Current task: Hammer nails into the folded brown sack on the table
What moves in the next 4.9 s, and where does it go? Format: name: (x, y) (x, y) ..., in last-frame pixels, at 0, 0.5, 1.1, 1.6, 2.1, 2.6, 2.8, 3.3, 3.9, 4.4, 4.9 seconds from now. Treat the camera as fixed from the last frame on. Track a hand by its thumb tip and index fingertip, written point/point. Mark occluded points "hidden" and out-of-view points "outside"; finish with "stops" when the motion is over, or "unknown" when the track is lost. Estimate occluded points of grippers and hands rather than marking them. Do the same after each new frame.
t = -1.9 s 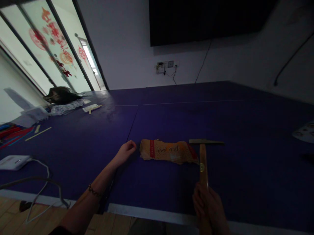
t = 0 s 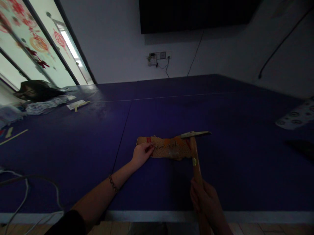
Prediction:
wooden-handled hammer: (196, 163) (196, 164) (196, 164) (196, 164) (196, 163) (196, 163) (196, 164) (196, 164) (190, 165) (167, 169) (168, 171)
right hand: (190, 179)/(194, 193) (190, 178)/(194, 193) (190, 179)/(193, 194) (190, 179)/(194, 193) (190, 178)/(194, 193) (190, 179)/(194, 194) (191, 179)/(194, 193) (190, 179)/(193, 193) (186, 193)/(190, 209) (170, 195)/(172, 206) (169, 199)/(172, 207)

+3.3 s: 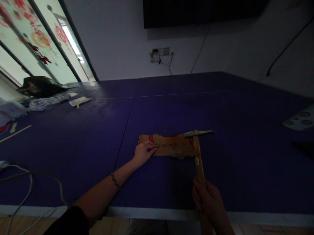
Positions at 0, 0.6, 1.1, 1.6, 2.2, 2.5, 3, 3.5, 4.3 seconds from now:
wooden-handled hammer: (199, 163) (193, 164) (170, 168) (170, 169) (168, 168) (176, 166) (172, 167) (169, 169) (199, 169)
left hand: (156, 149)/(157, 151) (158, 149)/(158, 149) (158, 149)/(158, 151) (157, 150)/(158, 151) (158, 150)/(156, 151) (159, 149)/(159, 147) (159, 149)/(159, 149) (158, 149)/(156, 151) (171, 149)/(174, 139)
right hand: (193, 179)/(195, 193) (189, 193)/(192, 208) (172, 194)/(174, 204) (171, 197)/(174, 205) (172, 195)/(173, 203) (175, 196)/(175, 201) (173, 194)/(174, 204) (170, 195)/(172, 204) (199, 197)/(201, 212)

